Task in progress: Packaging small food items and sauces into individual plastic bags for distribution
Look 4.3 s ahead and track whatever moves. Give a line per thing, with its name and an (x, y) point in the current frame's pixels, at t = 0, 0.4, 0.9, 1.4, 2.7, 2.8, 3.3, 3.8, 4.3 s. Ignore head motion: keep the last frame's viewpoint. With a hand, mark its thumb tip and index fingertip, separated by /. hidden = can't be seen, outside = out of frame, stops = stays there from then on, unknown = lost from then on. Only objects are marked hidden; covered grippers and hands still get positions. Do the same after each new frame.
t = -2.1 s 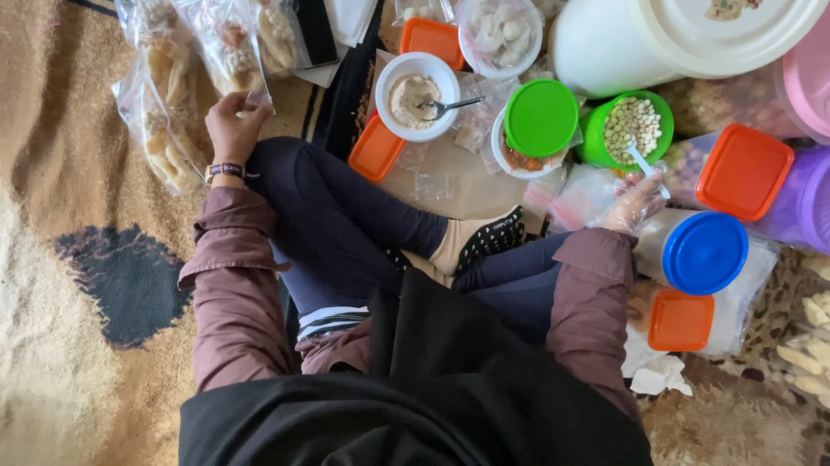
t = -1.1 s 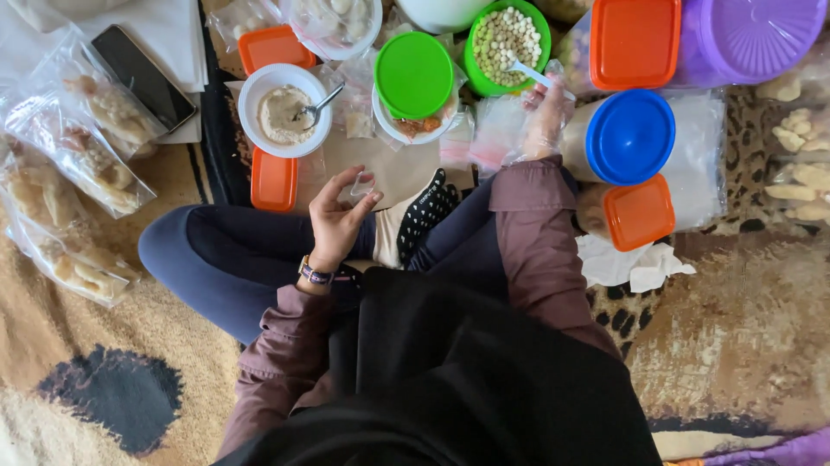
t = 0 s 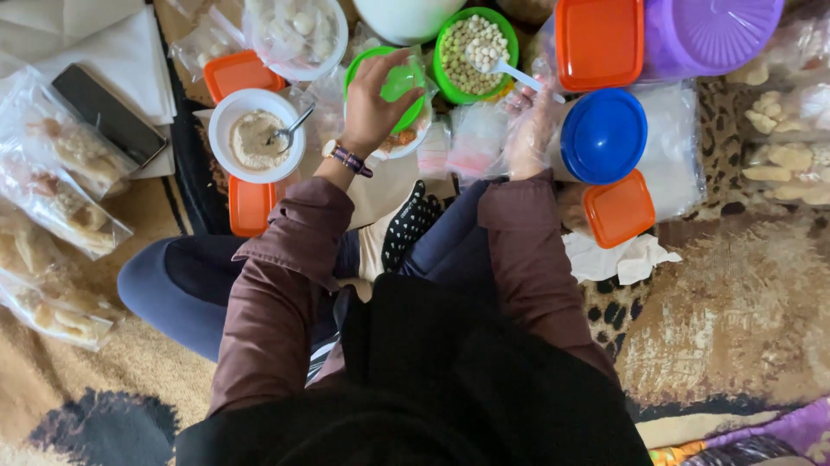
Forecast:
white plastic spoon: (515, 74) (520, 61) (526, 49) (531, 33) outside outside (532, 3) outside (515, 62)
small clear zip bag: (406, 78) (458, 48) (467, 49) (472, 51) (484, 43) (484, 43) (478, 48) (478, 44) (444, 92)
left hand: (422, 89)/(408, 56) (463, 63)/(461, 25) (475, 63)/(473, 25) (481, 69)/(477, 30) (497, 55)/(486, 27) (498, 56)/(487, 25) (499, 56)/(484, 23) (499, 60)/(487, 8) (442, 72)/(449, 62)
right hand: (552, 83)/(539, 78) (566, 65)/(549, 66) (565, 42)/(545, 45) (566, 16)/(547, 26) outside outside (568, 1)/outside outside (556, 48)/(535, 48)

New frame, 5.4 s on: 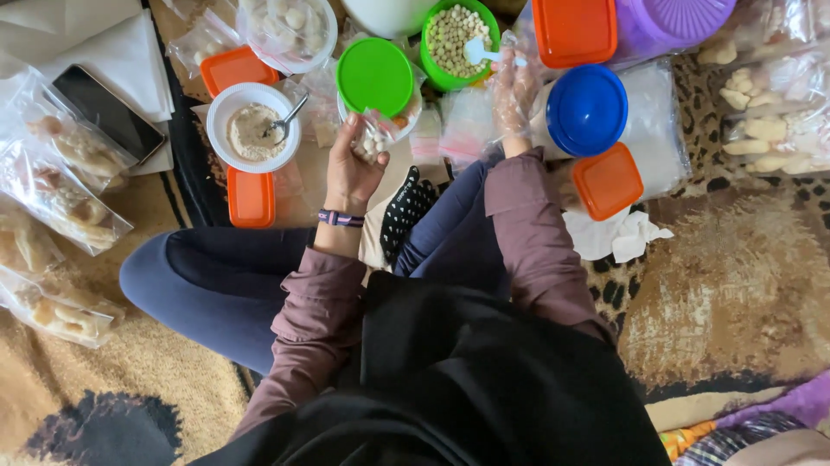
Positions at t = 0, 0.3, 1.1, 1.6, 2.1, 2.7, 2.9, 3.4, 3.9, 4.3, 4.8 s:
white plastic spoon: (493, 56) (491, 59) (512, 57) (498, 68) (504, 75) (510, 72) (490, 51) (472, 61) stops
small clear zip bag: (372, 137) (363, 136) (408, 89) (414, 96) (426, 101) (412, 102) (377, 101) (373, 96) (364, 90) (392, 107) (407, 126)
left hand: (356, 116)/(362, 114) (345, 115)/(352, 117) (399, 59)/(400, 71) (409, 66)/(413, 76) (419, 74)/(417, 90) (405, 77)/(405, 88) (360, 79)/(364, 89) (355, 76)/(357, 82) (341, 65)/(353, 63) (373, 84)/(381, 83) (431, 142)/(387, 89)
right hand: (509, 52)/(503, 50) (513, 54)/(503, 55) (564, 40)/(540, 24) (543, 46)/(520, 57) (550, 51)/(527, 46) (558, 56)/(542, 54) (529, 56)/(522, 58) (457, 97)/(469, 74) (434, 106)/(450, 87) (428, 131)/(438, 93) (422, 110)/(422, 108)

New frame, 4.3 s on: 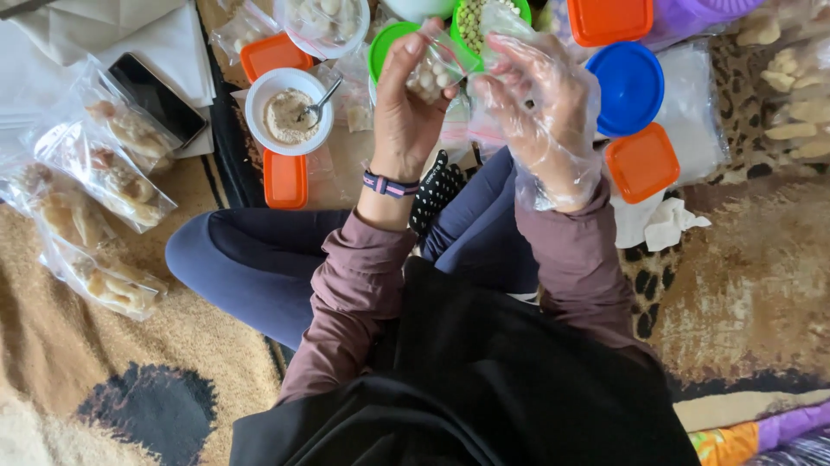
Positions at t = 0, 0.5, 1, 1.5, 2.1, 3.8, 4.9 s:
white plastic spoon: (510, 33) (510, 33) (510, 33) (513, 43) (519, 42) (490, 40) (490, 40)
small clear zip bag: (437, 69) (454, 83) (461, 91) (445, 75) (435, 45) (409, 80) (391, 161)
left hand: (420, 44)/(427, 44) (475, 102)/(434, 48) (471, 106)/(450, 76) (458, 82)/(437, 55) (454, 48)/(429, 14) (433, 87)/(395, 51) (394, 152)/(394, 144)
right hand: (479, 79)/(490, 41) (471, 63)/(471, 61) (483, 77)/(488, 66) (546, 51)/(540, 52) (561, 45)/(549, 41) (522, 81)/(513, 23) (398, 161)/(406, 154)

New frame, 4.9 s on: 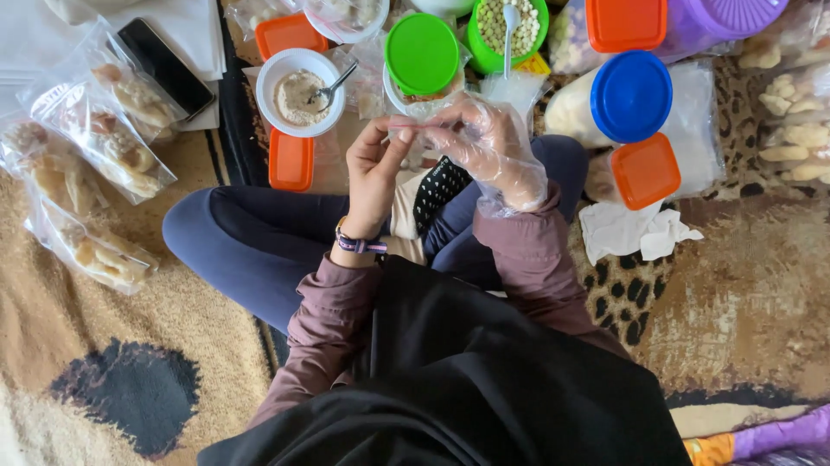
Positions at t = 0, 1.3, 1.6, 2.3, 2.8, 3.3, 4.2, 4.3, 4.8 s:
small clear zip bag: (412, 140) (394, 126) (397, 131) (395, 123) (406, 125) (422, 127) (434, 117) (433, 113) (433, 103)
left hand: (414, 132)/(414, 124) (390, 137)/(375, 107) (385, 124)/(383, 122) (386, 115)/(386, 112) (391, 118)/(393, 115) (407, 121)/(407, 118) (419, 109)/(421, 112) (421, 107)/(422, 113) (413, 95)/(417, 102)
right hand: (423, 137)/(429, 132) (401, 120)/(405, 116) (408, 125)/(413, 119) (407, 118)/(413, 116) (407, 122)/(413, 120) (412, 125)/(415, 116) (443, 119)/(445, 119) (447, 120)/(446, 117) (443, 102)/(454, 106)

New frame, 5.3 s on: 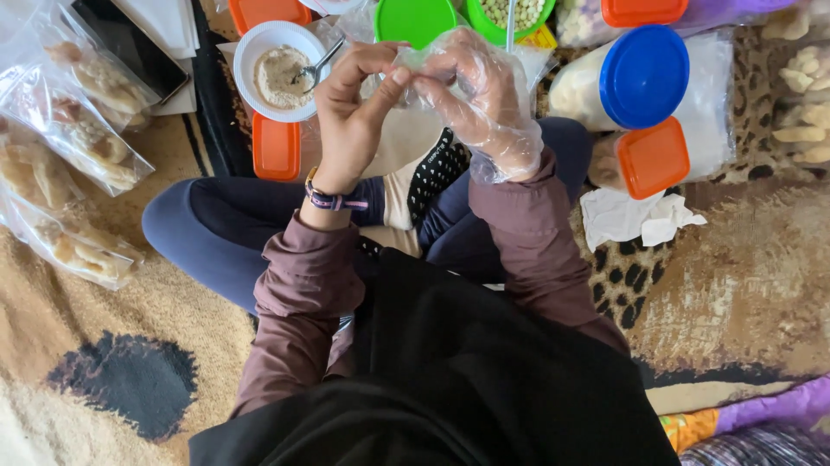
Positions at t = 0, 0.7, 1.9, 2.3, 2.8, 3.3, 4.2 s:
small clear zip bag: (410, 78) (429, 74) (399, 123) (398, 131) (398, 118) (367, 113) (368, 116)
left hand: (404, 74)/(400, 77) (421, 65)/(421, 74) (401, 137)/(393, 118) (394, 142)/(386, 131) (398, 130)/(388, 119) (377, 142)/(356, 121) (447, 196)/(443, 188)
right hand: (417, 81)/(427, 84) (435, 80)/(454, 66) (422, 120)/(422, 117) (418, 122)/(420, 115) (407, 115)/(413, 104) (372, 105)/(366, 100) (475, 86)/(455, 55)

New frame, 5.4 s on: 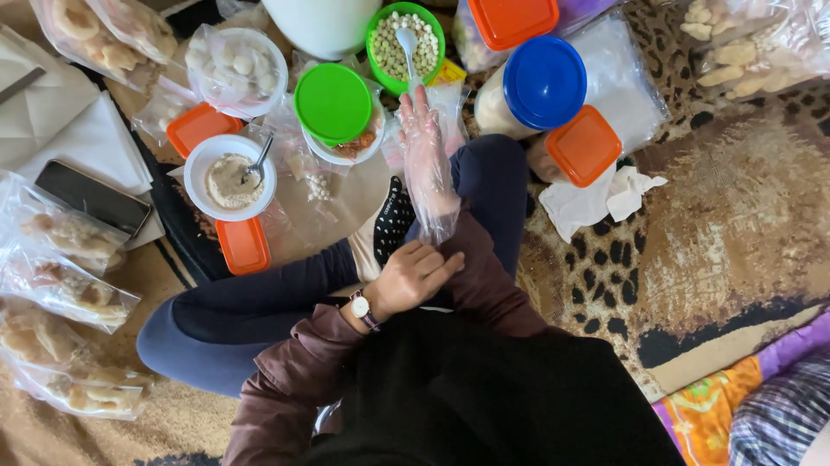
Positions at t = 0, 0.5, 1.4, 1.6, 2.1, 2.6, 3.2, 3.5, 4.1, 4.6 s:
left hand: (459, 261)/(461, 255) (310, 236)/(300, 208) (238, 262)/(229, 251) (282, 252)/(277, 240) (334, 240)/(320, 223) (324, 239)/(316, 221) (320, 242)/(315, 226) (325, 234)/(315, 223) (337, 237)/(329, 228) (345, 242)/(334, 231)
right hand: (431, 113)/(422, 85) (414, 134)/(411, 113) (377, 165)/(375, 144) (447, 155)/(445, 133) (467, 160)/(460, 139) (572, 170)/(573, 151) (429, 155)/(413, 147) stops

